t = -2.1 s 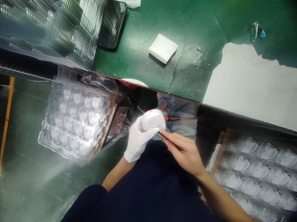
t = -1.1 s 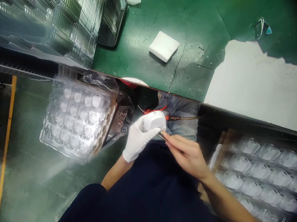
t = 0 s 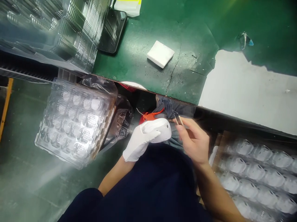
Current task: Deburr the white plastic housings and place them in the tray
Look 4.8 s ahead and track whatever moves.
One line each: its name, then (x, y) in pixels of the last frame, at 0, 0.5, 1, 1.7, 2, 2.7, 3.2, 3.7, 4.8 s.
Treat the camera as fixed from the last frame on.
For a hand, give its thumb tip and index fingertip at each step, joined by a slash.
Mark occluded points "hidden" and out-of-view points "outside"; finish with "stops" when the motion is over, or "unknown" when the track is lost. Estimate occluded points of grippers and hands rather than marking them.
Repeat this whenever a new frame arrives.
white plastic housing: (157, 130) (156, 124) (155, 123) (154, 124) (153, 125) (158, 127) (160, 131) (155, 125) (154, 125)
utility knife: (180, 123) (163, 137) (162, 138) (161, 138) (161, 138) (176, 128) (180, 128) (169, 134) (162, 141)
left hand: (162, 132)/(163, 119) (160, 129)/(161, 116) (160, 130)/(157, 115) (160, 128)/(157, 117) (160, 129)/(157, 117) (147, 116)/(159, 114) (166, 134)/(167, 121) (162, 132)/(159, 116) (161, 132)/(155, 124)
right hand: (178, 126)/(174, 118) (166, 141)/(160, 130) (166, 141)/(160, 131) (165, 143)/(158, 133) (165, 142)/(157, 133) (170, 130)/(174, 121) (171, 132)/(175, 120) (171, 140)/(168, 127) (166, 146)/(159, 136)

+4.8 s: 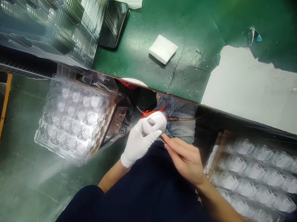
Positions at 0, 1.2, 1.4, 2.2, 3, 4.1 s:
white plastic housing: (155, 123) (156, 124) (162, 122) (155, 124) (153, 125) (153, 128)
utility knife: (163, 139) (174, 129) (181, 127) (161, 137) (161, 135) (201, 107)
left hand: (162, 130)/(156, 122) (164, 133)/(160, 112) (163, 139)/(150, 106) (166, 145)/(153, 110) (165, 145)/(150, 112) (159, 149)/(153, 112)
right hand: (167, 145)/(160, 134) (166, 130)/(169, 124) (172, 129)/(176, 120) (167, 141)/(159, 133) (168, 141)/(160, 132) (193, 111)/(196, 104)

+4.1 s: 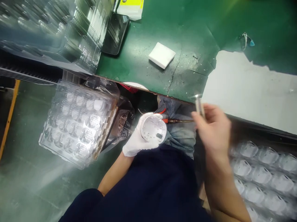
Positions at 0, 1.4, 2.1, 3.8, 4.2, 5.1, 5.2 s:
white plastic housing: (154, 129) (128, 123) (134, 121) (127, 115) (123, 115) (150, 127) (150, 128)
utility knife: (200, 109) (229, 83) stops
orange air blow gun: (159, 116) (167, 139) (176, 135) (172, 125) (151, 118) (154, 114) (154, 114)
left hand: (159, 149)/(153, 114) (126, 117)/(128, 115) (134, 113)/(136, 114) (123, 111)/(123, 108) (127, 118)/(122, 108) (161, 137)/(155, 126) (161, 137)/(155, 126)
right hand: (192, 113)/(195, 106) (181, 138)/(180, 139) (190, 136)/(187, 140) (179, 129)/(178, 122) (159, 120)/(159, 110) (155, 121)/(151, 117) (155, 122)/(151, 117)

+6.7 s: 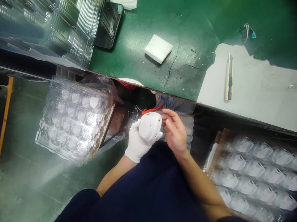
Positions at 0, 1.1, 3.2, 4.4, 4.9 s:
white plastic housing: (150, 126) (153, 125) hidden (81, 98) (81, 98)
utility knife: (229, 77) (229, 77) (229, 77) (178, 120) (161, 136)
left hand: (141, 119)/(151, 116) (155, 127)/(145, 112) unknown
right hand: (165, 118)/(162, 111) (164, 125)/(163, 114) unknown

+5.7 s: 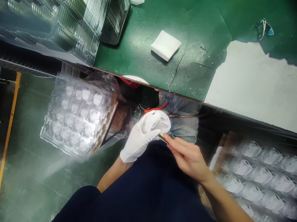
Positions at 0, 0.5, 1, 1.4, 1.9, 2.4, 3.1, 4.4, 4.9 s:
white plastic housing: (157, 123) (157, 125) (157, 125) (158, 124) (147, 119) (152, 123) (145, 119) (134, 119) (127, 116)
utility knife: (164, 139) (179, 122) (179, 120) (175, 120) (159, 128) (157, 134) (166, 133) (202, 112) (226, 81)
left hand: (163, 130)/(158, 112) (159, 128)/(154, 108) (157, 137)/(154, 109) (170, 137)/(154, 110) (143, 116)/(148, 107) (154, 122)/(151, 111) (135, 119)/(142, 104) (133, 128)/(126, 106) (121, 118)/(122, 106)
right hand: (170, 145)/(161, 133) (172, 126)/(173, 124) (168, 124)/(173, 123) (164, 126)/(170, 124) (165, 136)/(158, 132) (163, 142)/(156, 135) (168, 137)/(162, 138) (187, 122)/(188, 111) (190, 100)/(187, 91)

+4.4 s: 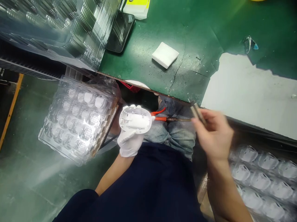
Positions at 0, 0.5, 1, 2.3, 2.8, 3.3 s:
white plastic housing: (135, 120) (128, 118) (123, 118) (137, 122) (135, 115) (135, 117)
utility knife: (198, 115) (220, 87) stops
orange air blow gun: (157, 117) (157, 117) (153, 117) (177, 132) (178, 133) (182, 128)
left hand: (135, 129)/(128, 108) (123, 119)/(124, 108) (122, 112)/(124, 111) (134, 114)/(137, 115) (134, 112)/(134, 112) (133, 114)/(134, 114)
right hand: (185, 124)/(186, 114) (187, 104)/(184, 96) (163, 121)/(164, 117) (187, 136)/(188, 141) (189, 136)/(189, 141) (191, 133)/(191, 137)

